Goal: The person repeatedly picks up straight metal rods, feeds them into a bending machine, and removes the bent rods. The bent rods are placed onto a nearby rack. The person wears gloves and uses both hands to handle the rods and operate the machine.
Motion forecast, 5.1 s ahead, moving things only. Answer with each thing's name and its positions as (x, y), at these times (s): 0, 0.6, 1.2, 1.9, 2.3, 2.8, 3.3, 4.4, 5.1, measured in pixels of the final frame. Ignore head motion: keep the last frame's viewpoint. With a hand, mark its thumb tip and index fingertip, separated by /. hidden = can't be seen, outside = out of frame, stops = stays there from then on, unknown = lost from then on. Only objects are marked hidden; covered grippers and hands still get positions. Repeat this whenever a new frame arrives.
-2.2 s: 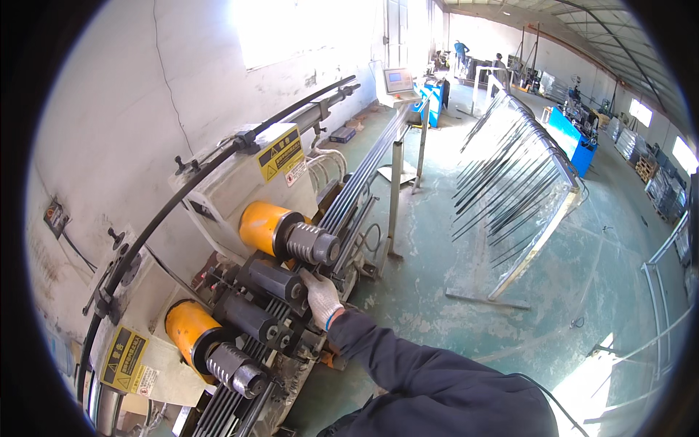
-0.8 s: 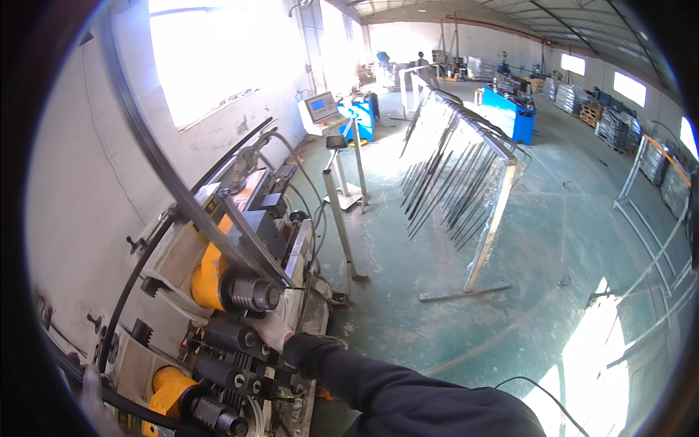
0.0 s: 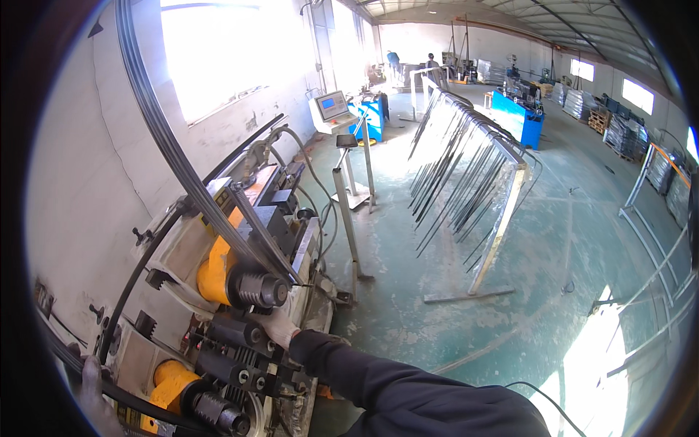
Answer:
bundle of dark metal rods: (251, 361) (248, 359) (254, 369) (254, 371) (257, 373) (384, 381) (540, 246) hidden hidden
left hand: (82, 361)/(80, 345) (79, 360)/(76, 352) (93, 401)/(79, 379) unknown
right hand: (247, 312)/(245, 305) (250, 314)/(249, 311) (262, 330)/(261, 331) (265, 339)/(261, 335) (263, 342)/(259, 337) (385, 309)/(384, 314) (531, 184)/(533, 190) (510, 253)/(504, 250) (474, 390)/(470, 384)

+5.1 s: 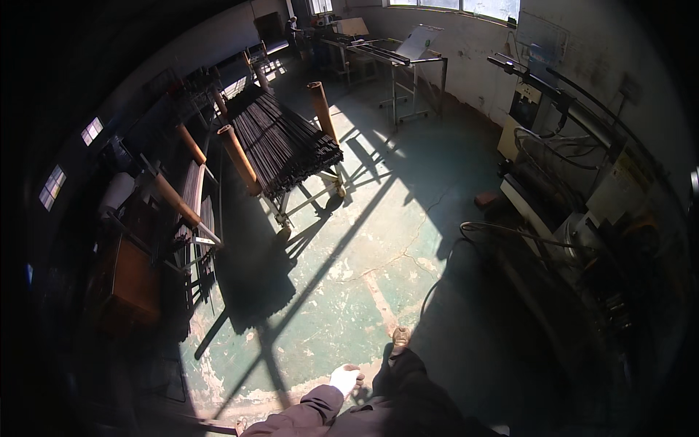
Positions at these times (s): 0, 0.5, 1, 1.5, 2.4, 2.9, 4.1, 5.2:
bundle of dark metal rods: hidden hidden hidden hidden (269, 124) (271, 123) (359, 157) (623, 251)
left hand: (359, 371)/(360, 369) (321, 292)/(322, 291) (274, 228)/(275, 227) (263, 238)/(263, 239) (262, 177)/(263, 178) (266, 177)/(268, 178) (325, 99)/(329, 99) (541, 142)/(545, 148)
right hand: (491, 413)/(494, 415) (430, 244)/(435, 244) (318, 181)/(329, 176) (284, 168)/(299, 153) (291, 157)/(302, 160) (297, 150)/(306, 155) (485, 320)/(493, 323) (646, 297)/(643, 295)

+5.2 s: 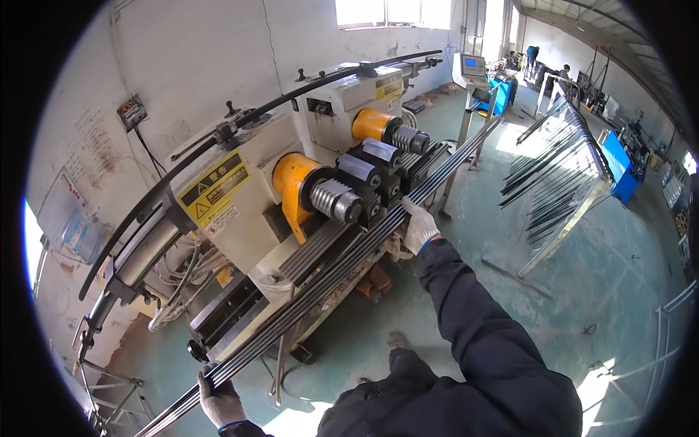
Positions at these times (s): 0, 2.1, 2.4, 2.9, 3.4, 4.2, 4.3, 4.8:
bundle of dark metal rods: (355, 253) (374, 200) (376, 199) (354, 208) (253, 275) (237, 296) (231, 301) (294, 250)
left hand: (195, 376)/(202, 369) (237, 310)/(247, 299) (240, 311)/(249, 303) (202, 383)/(203, 376) (154, 434)/(154, 429) (152, 435)/(148, 431) (151, 436)/(148, 433) outside/(151, 434)
right hand: (407, 198)/(399, 198) (391, 188)/(384, 186) (394, 177)/(385, 185) (434, 267)/(432, 272) (411, 337)/(413, 336) (424, 333)/(421, 332) (422, 334)/(420, 333) (387, 333)/(387, 332)

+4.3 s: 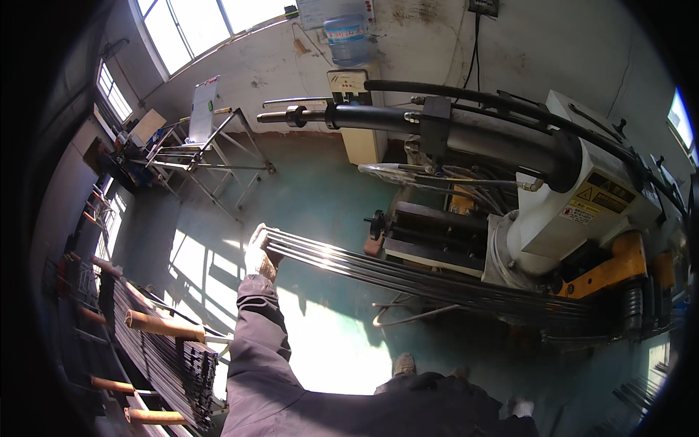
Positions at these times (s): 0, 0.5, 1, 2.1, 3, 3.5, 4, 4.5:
bundle of dark metal rods: (623, 321) (619, 305) (610, 322) (626, 297) (623, 293) (648, 297) stops
left hand: (262, 231)/(262, 224) (242, 229)/(260, 225) (395, 310)/(401, 313) (491, 312)/(487, 299) (594, 198)/(585, 190) (681, 185)/(666, 153) unknown
right hand: (513, 400)/(513, 397) (515, 377)/(514, 375) (536, 368)/(536, 370) (639, 319)/(635, 315) (648, 289)/(645, 284) (646, 290)/(645, 285) stops

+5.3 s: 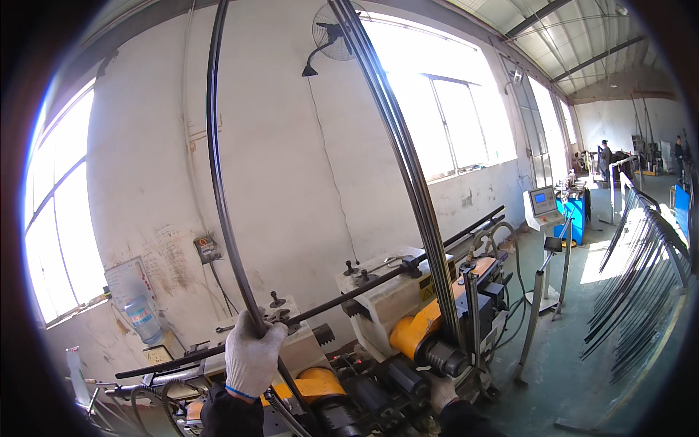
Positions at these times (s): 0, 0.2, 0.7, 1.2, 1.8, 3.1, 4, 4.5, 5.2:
left hand: (278, 327)/(266, 318) (265, 316)/(254, 306) (258, 338)/(256, 333) (250, 344)/(247, 338) (244, 345)/(239, 338) outside unknown
right hand: (425, 373)/(422, 371) (425, 374)/(422, 373) (424, 384)/(419, 384) (422, 388)/(418, 385) (423, 385)/(420, 383) (685, 268)/(686, 268) (608, 430)/(609, 422) outside unknown

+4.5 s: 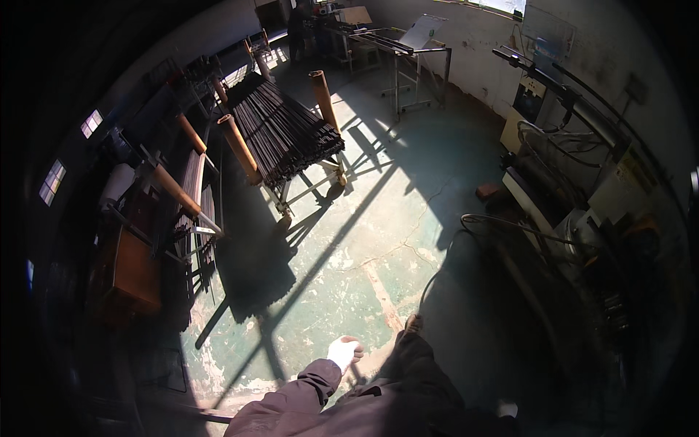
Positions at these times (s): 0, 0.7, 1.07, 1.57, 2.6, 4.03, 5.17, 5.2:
bundle of dark metal rods: hidden hidden hidden hidden (270, 114) (401, 166) (634, 272) (636, 273)
left hand: (359, 344)/(359, 342) (305, 252)/(305, 251) (259, 204)/(260, 204) (257, 217)/(256, 214) (259, 164)/(260, 165) (358, 86)/(363, 86) (563, 155)/(567, 161) (566, 158)/(570, 164)
right hand: (500, 395)/(504, 395) (370, 187)/(379, 185) (297, 164)/(308, 156) (288, 160)/(297, 154) (289, 146)/(292, 152) (493, 329)/(501, 334) (649, 312)/(649, 305) (651, 312)/(651, 305)

